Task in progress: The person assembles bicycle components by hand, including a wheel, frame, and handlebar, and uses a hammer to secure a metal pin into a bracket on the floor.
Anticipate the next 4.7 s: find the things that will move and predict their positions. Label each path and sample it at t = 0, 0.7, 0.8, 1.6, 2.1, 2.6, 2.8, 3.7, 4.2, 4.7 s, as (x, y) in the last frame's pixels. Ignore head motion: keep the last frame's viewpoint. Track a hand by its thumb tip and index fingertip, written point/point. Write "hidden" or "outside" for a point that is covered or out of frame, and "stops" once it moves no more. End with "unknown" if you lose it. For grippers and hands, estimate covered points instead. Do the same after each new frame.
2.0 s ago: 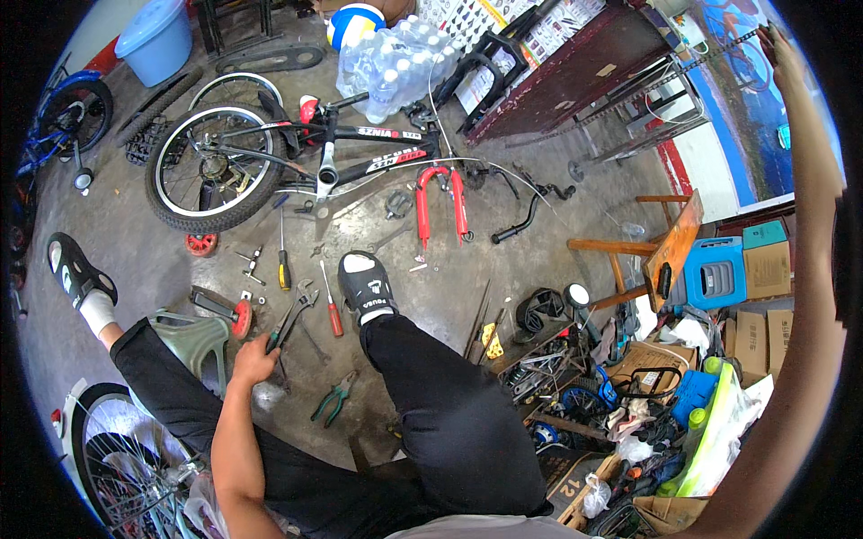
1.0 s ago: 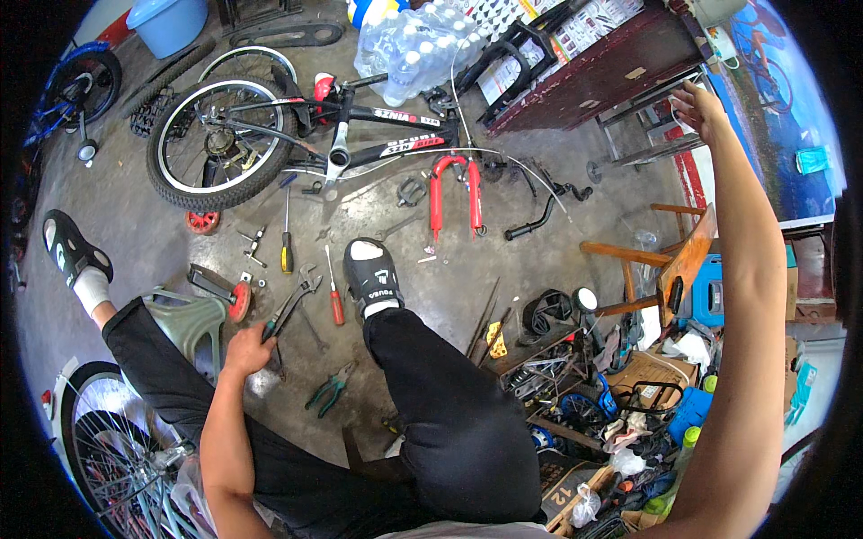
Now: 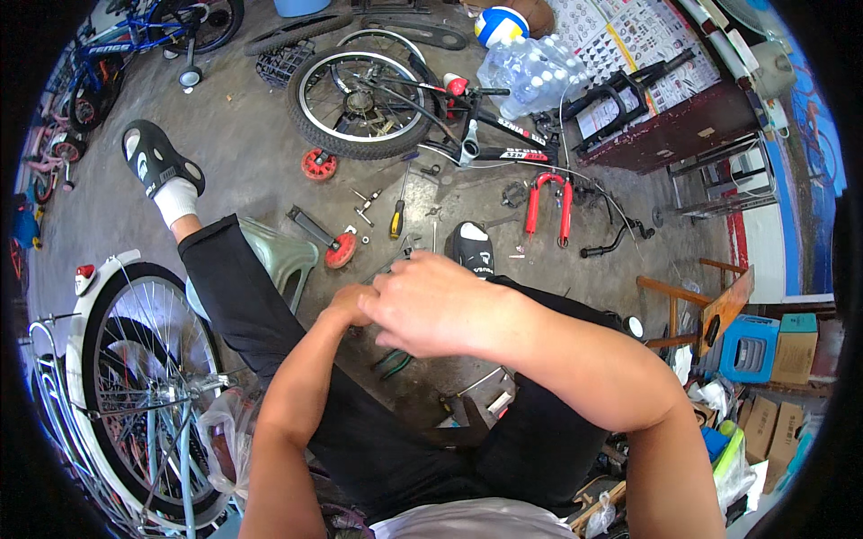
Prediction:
black bicycle frame with rear wheel: (429, 121) (429, 121) (429, 121) (429, 118) (439, 156) (446, 175) (447, 174) (435, 160) (437, 165) (448, 165)
left hand: (387, 313)/(379, 305) (408, 307)/(403, 295) (410, 301)/(405, 289) (362, 231)/(357, 225) (300, 192)/(298, 195) (319, 197)/(317, 201) (314, 194)/(317, 200) (295, 184)/(306, 195) stops
right hand: (390, 339)/(383, 309) (369, 316)/(352, 292) (371, 312)/(354, 288) (412, 107)/(420, 101) (427, 148)/(439, 157) (437, 175)/(449, 178) (439, 176)/(451, 179) (435, 162)/(440, 146) (445, 174)/(449, 154) (462, 172)/(468, 155)

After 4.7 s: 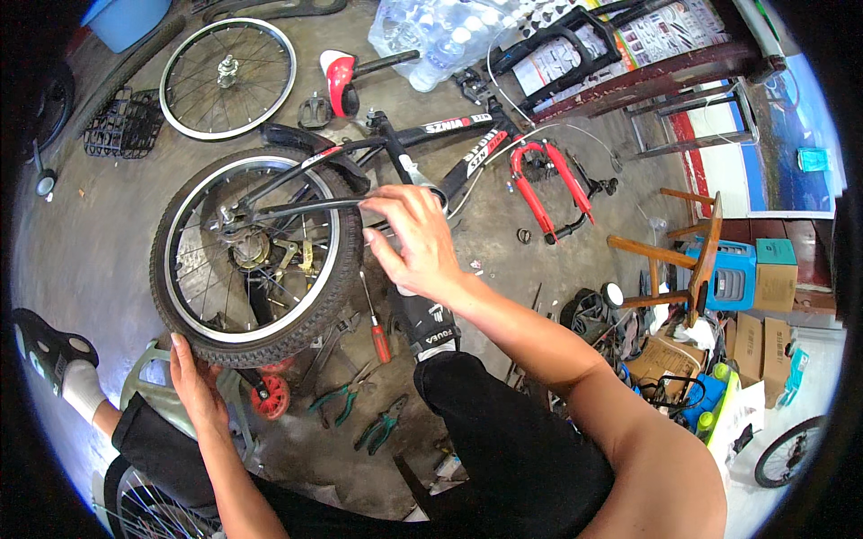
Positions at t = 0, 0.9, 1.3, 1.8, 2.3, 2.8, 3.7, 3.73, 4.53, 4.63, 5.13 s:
black bicycle frame with rear wheel: (348, 202) (339, 208) stops
right hand: (372, 234)/(372, 206) (478, 196)/(463, 202) (448, 207)/(444, 230) (445, 205)/(447, 219) (448, 201)/(448, 222) (454, 198)/(446, 219) (460, 198)/(451, 212) (462, 197)/(452, 211) (398, 145)/(404, 160) (402, 144)/(404, 159) (408, 148)/(411, 159)

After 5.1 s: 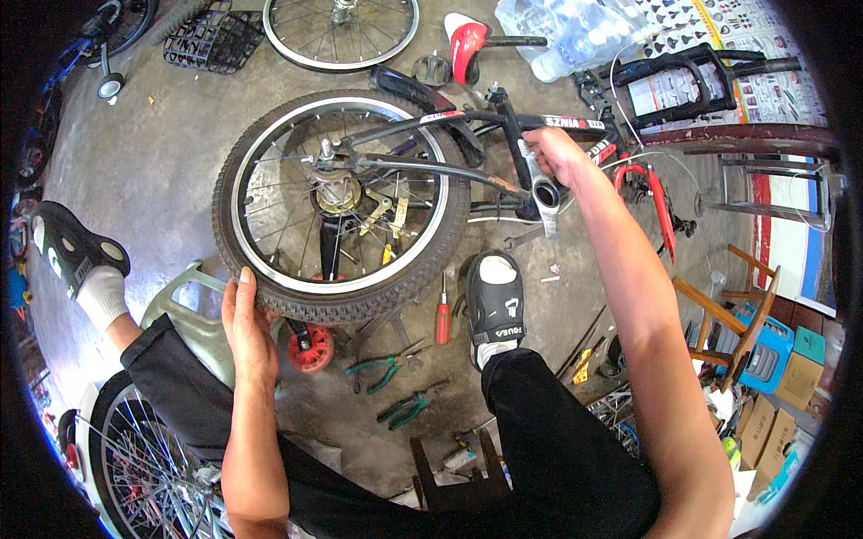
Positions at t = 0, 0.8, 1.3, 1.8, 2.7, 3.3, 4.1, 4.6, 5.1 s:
black bicycle frame with rear wheel: (452, 175) (451, 175) (452, 174) (452, 177) (477, 151) (486, 155) (513, 158) (515, 155) (508, 167)
silver quick-release lever bolt: (494, 93) (494, 93) (494, 93) (494, 93) (494, 93) (494, 93) (618, 101) (623, 104) (595, 99)
left hand: (243, 270)/(250, 265) (244, 269)/(254, 263) (246, 270)/(254, 264) (223, 287)/(228, 277) (230, 269)/(217, 252) (239, 271)/(217, 253) (241, 276)/(176, 257) (241, 276)/(176, 256) (243, 270)/(184, 249)
right hand: (521, 135)/(521, 146) (512, 127)/(504, 142) (512, 124)/(504, 140) (527, 124)/(522, 140) (569, 135)/(584, 114) (572, 151)/(590, 127) (656, 132)/(625, 148) (663, 124)/(639, 149) (642, 122)/(611, 147)

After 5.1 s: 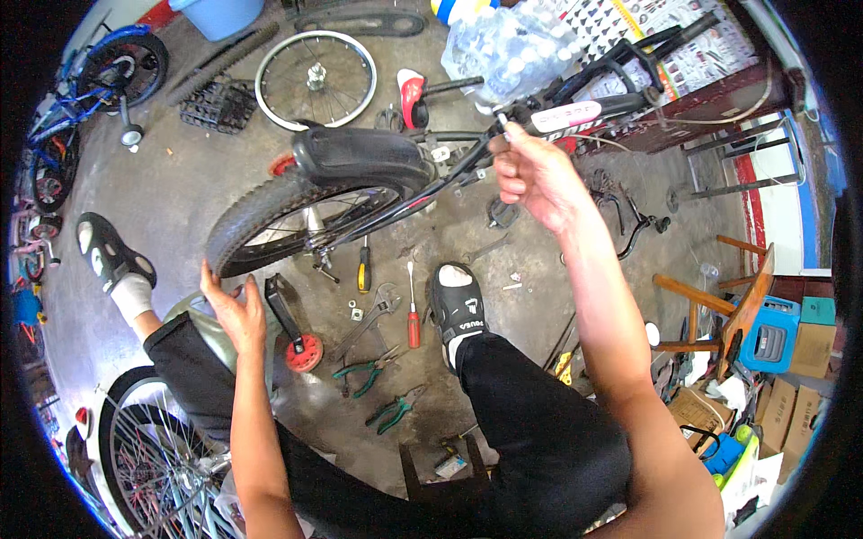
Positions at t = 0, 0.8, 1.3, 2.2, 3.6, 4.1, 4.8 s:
black bicycle frame with rear wheel: (418, 182) (416, 182) (449, 185) (449, 171) (446, 168) (439, 167) (433, 174)
silver quick-release lever bolt: (499, 117) (488, 149) (483, 141) (473, 130) (469, 117) (480, 109) (478, 113)
left hand: (247, 280)/(204, 261) (495, 250)/(486, 198) (479, 130)/(479, 129) (499, 131)/(486, 122) (477, 115)/(463, 122) (506, 88)/(472, 93) (497, 73)/(468, 105)
right hand: (510, 123)/(492, 150) (490, 159)/(483, 187) (492, 155)/(481, 180) (486, 153)/(483, 178) (486, 138)/(483, 155) (488, 134)/(487, 151) (481, 136)/(490, 148)

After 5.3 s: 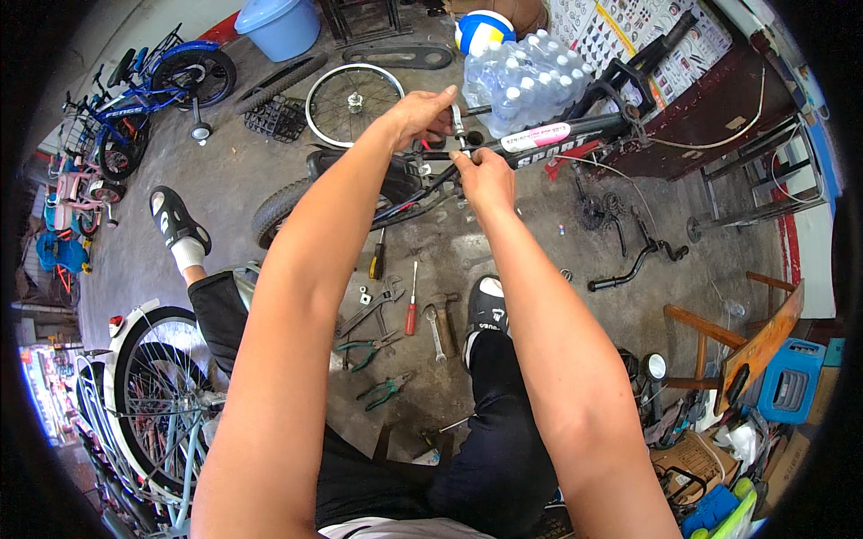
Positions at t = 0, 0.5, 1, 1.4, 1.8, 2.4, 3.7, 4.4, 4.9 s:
left hand: (458, 92)/(459, 112) (476, 124)/(455, 133) (467, 84)/(470, 112) (441, 88)/(432, 129) (452, 88)/(461, 123) (447, 91)/(450, 128) (440, 126)/(447, 104) (451, 116)/(457, 109) (464, 120)/(460, 130)
right hand: (452, 154)/(468, 165) (452, 154)/(468, 166) (451, 152)/(465, 161) (456, 152)/(467, 162) (452, 153)/(466, 162) (452, 152)/(466, 165) (455, 152)/(467, 164) (452, 155)/(473, 164) (463, 140)/(455, 155)

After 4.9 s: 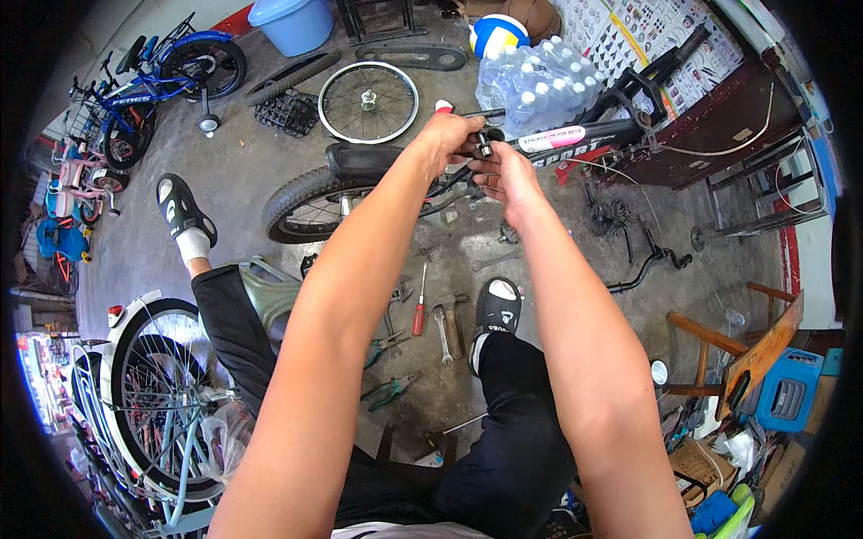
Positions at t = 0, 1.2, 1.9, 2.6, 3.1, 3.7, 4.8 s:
silver quick-release lever bolt: (481, 139) (483, 143) (479, 137) (482, 140) (482, 132) (464, 108) (381, 326)
left hand: (485, 122)/(480, 132) (486, 123)/(486, 134) (485, 122)/(483, 135) (487, 123)/(487, 134) (487, 123)/(486, 132) (461, 90)/(461, 98) (378, 323)/(381, 325)
right hand: (484, 142)/(475, 156) (497, 165)/(482, 161) (479, 153)/(471, 164) (488, 155)/(484, 165) (492, 155)/(490, 161) (482, 151)/(499, 136) (493, 135)/(518, 114)

